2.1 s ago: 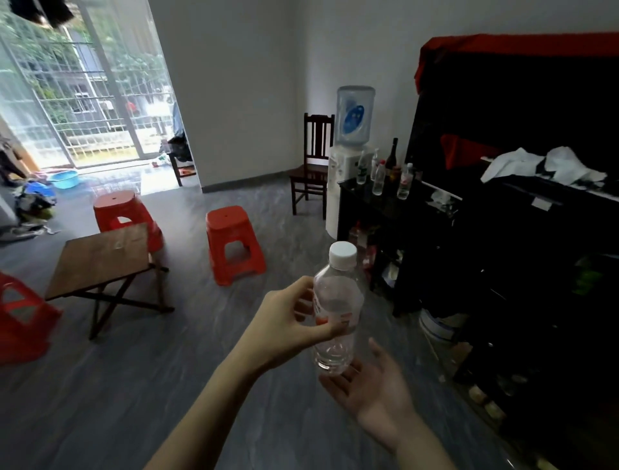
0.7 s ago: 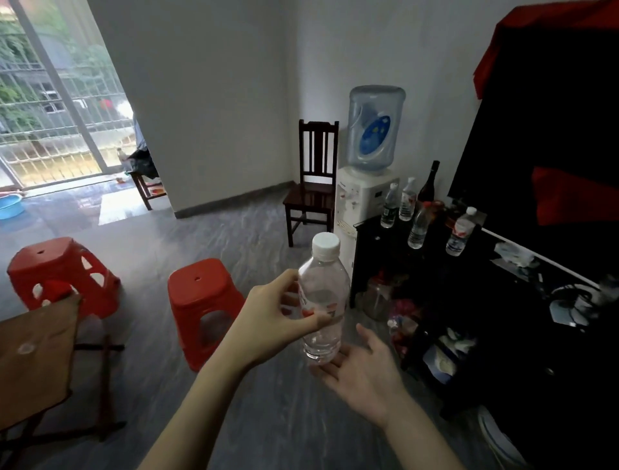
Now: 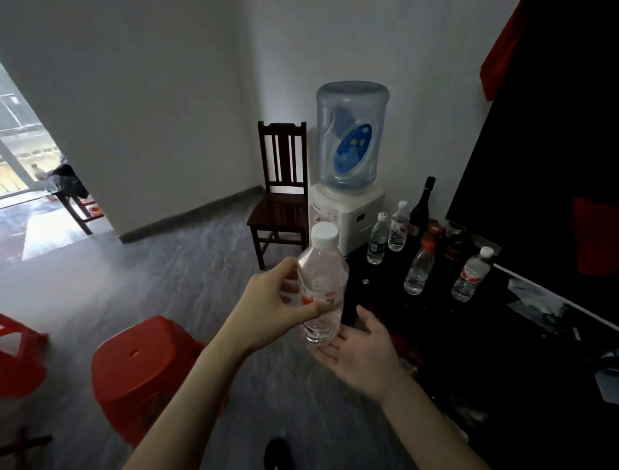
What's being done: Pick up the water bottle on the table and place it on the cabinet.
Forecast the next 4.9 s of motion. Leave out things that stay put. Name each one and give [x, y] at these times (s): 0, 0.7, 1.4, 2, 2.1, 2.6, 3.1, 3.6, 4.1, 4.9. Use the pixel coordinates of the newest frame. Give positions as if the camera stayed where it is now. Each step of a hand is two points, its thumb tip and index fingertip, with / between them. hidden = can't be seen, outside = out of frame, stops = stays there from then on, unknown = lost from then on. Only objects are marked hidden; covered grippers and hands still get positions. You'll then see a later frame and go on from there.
clear plastic water bottle with white cap and red label: [322, 285] [353, 211] [402, 264] [404, 283] [403, 283] [406, 272] [403, 275] [403, 275] hidden hidden
left hand: [333, 305]/[317, 276] [351, 229]/[352, 213] [402, 261]/[409, 252] [398, 279]/[409, 274] [398, 280]/[408, 275] [396, 280]/[410, 273] [408, 223]/[419, 220] [473, 203]/[499, 177] [603, 318]/outside unknown
right hand: [351, 308]/[317, 321] [370, 245]/[345, 252] [413, 283]/[397, 283] [406, 298]/[405, 297] [406, 297]/[406, 296] [419, 292]/[412, 293] [464, 245]/[463, 247] [538, 229]/[577, 221] outside unknown

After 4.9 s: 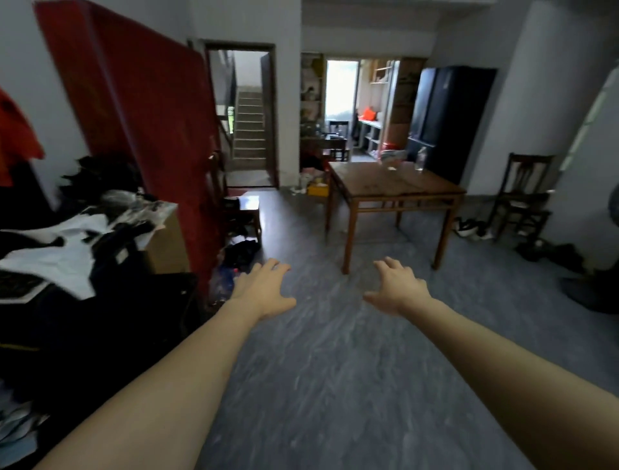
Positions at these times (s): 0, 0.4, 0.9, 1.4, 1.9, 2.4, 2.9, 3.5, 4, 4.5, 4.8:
left hand: [296, 299]/[290, 266] [387, 292]/[379, 262] [440, 277]/[433, 250] [436, 231]/[431, 214] [445, 203]/[440, 195] [459, 179]/[454, 174] [444, 167]/[439, 164] [433, 155]/[430, 152] [435, 152]/[431, 151] [425, 157]/[423, 156] [423, 160]/[420, 159]
right hand: [360, 292]/[374, 261] [450, 281]/[466, 252] [499, 275]/[510, 251] [483, 226]/[492, 209] [481, 202]/[490, 189] [486, 177]/[491, 171] [465, 159]/[470, 154] [453, 149]/[456, 144] [451, 146]/[453, 144] [438, 153]/[439, 152] [434, 157]/[435, 156]

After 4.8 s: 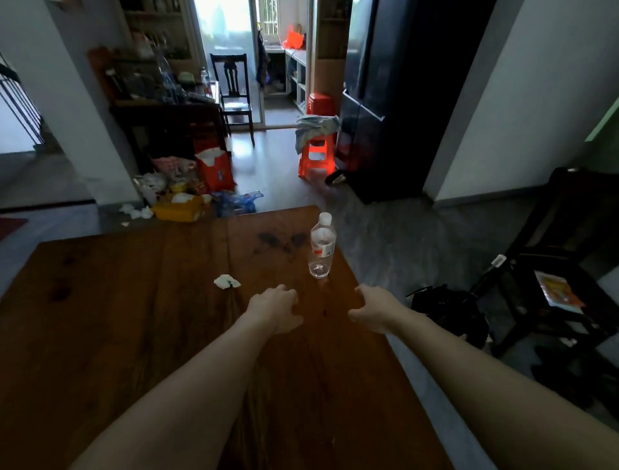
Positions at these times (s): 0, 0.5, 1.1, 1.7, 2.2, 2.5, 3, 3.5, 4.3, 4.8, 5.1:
clear plastic water bottle with white cap and red label: [322, 246] [322, 246] [326, 246] [329, 251] [328, 283] [307, 309] outside hidden hidden hidden hidden
left hand: [301, 316]/[297, 299] [306, 295]/[295, 277] [336, 253]/[323, 241] [343, 262]/[328, 242] [350, 300]/[324, 261] [327, 329]/[307, 284] outside/[152, 431] unknown
right hand: [349, 312]/[357, 285] [342, 283]/[345, 263] [340, 293]/[342, 273] [342, 286]/[333, 285] [346, 305]/[320, 325] [325, 330]/[305, 350] [234, 429]/[214, 469] outside unknown

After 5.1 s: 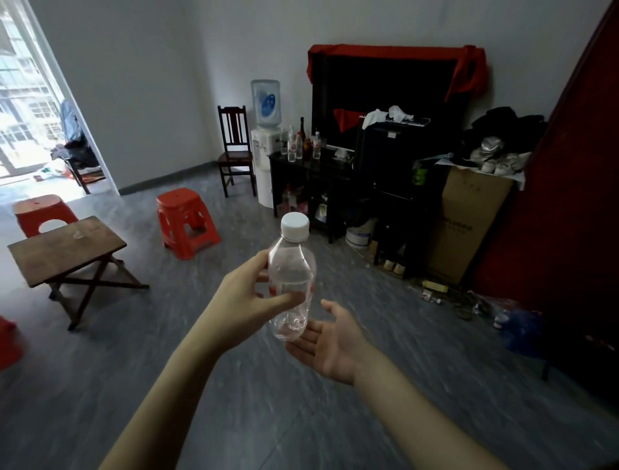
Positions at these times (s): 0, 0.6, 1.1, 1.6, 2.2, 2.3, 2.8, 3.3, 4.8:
clear plastic water bottle with white cap and red label: [291, 278] [270, 210] [266, 162] [242, 135] [261, 122] [263, 119] [264, 114] [272, 109] [307, 135]
left hand: [303, 295]/[296, 254] [276, 218]/[272, 199] [272, 166]/[267, 156] [247, 137]/[243, 131] [263, 126]/[261, 119] [265, 124]/[264, 115] [266, 117]/[264, 113] [273, 111]/[274, 107] [307, 136]/[310, 134]
right hand: [318, 302]/[288, 323] [289, 241]/[269, 257] [284, 192]/[270, 204] [258, 161]/[248, 170] [271, 142]/[262, 150] [273, 138]/[265, 146] [272, 131]/[265, 136] [280, 124]/[273, 129] [315, 154]/[310, 156]

